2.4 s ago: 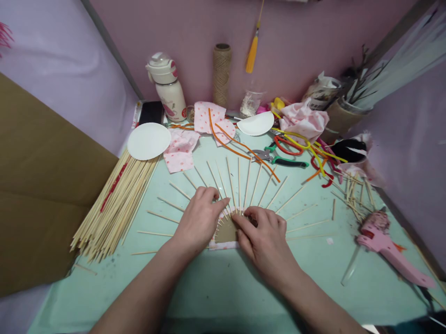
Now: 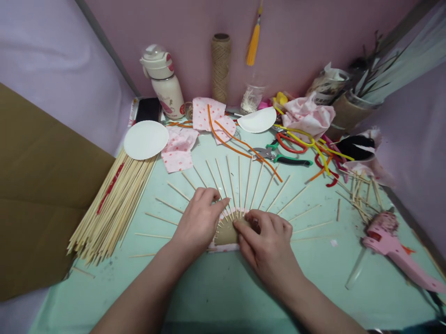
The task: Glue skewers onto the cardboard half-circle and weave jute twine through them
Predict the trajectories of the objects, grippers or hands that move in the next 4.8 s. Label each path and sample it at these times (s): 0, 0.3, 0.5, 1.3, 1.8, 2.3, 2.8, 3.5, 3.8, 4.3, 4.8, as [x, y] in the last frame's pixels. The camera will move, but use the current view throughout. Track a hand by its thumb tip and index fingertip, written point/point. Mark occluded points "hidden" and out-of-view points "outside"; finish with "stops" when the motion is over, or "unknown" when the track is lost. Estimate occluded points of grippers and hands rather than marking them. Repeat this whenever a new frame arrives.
left hand: [222, 208]/[229, 200] [222, 208]/[230, 202] [222, 208]/[230, 203] [219, 205]/[230, 201] [214, 209]/[227, 200] [217, 313]/[238, 302] [231, 318]/[249, 311] [224, 321]/[246, 319] stops

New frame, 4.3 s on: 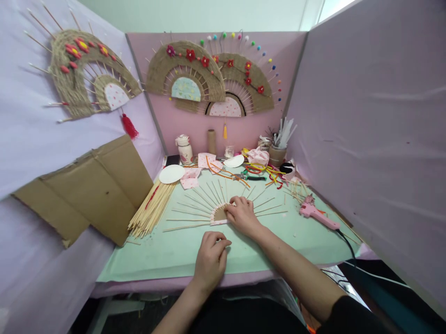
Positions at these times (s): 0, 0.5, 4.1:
left hand: [221, 245]/[232, 244] [221, 245]/[232, 244] [293, 271]/[297, 260]
right hand: [228, 211]/[225, 211] [230, 209]/[226, 201] [234, 200]/[231, 192]

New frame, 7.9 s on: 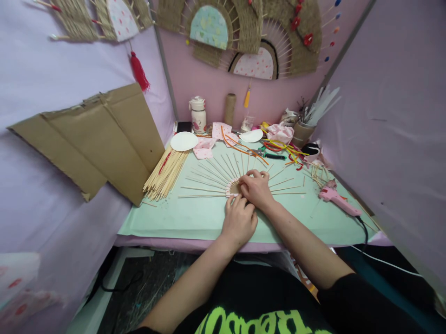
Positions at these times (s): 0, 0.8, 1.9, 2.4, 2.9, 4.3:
right hand: [244, 183]/[240, 183] [243, 182]/[239, 183] [244, 182]/[240, 183] [244, 181]/[240, 183] [246, 179]/[240, 177] [266, 201]/[262, 201]

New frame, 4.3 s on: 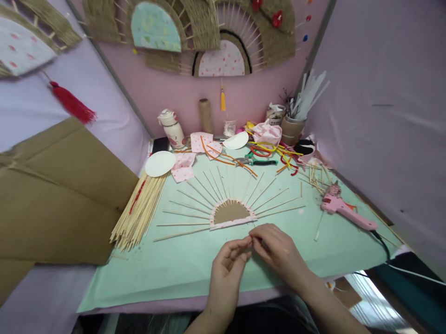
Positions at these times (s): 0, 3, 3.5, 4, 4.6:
ball of jute twine: hidden [189, 140] [189, 142] [202, 116] [200, 156]
right hand: [255, 237]/[251, 239] [205, 141]/[202, 134] [188, 143]/[192, 137] [201, 115]/[205, 109] [214, 121]/[211, 114]

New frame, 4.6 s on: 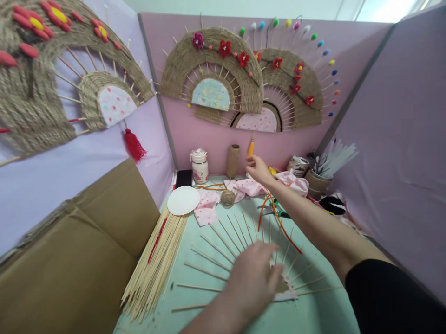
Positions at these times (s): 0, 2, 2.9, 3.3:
ball of jute twine: [228, 198] hidden [167, 221] [171, 228]
right hand: [247, 167]/[244, 159] [211, 180]/[214, 187] [234, 167]/[234, 166] [226, 201]/[225, 199]

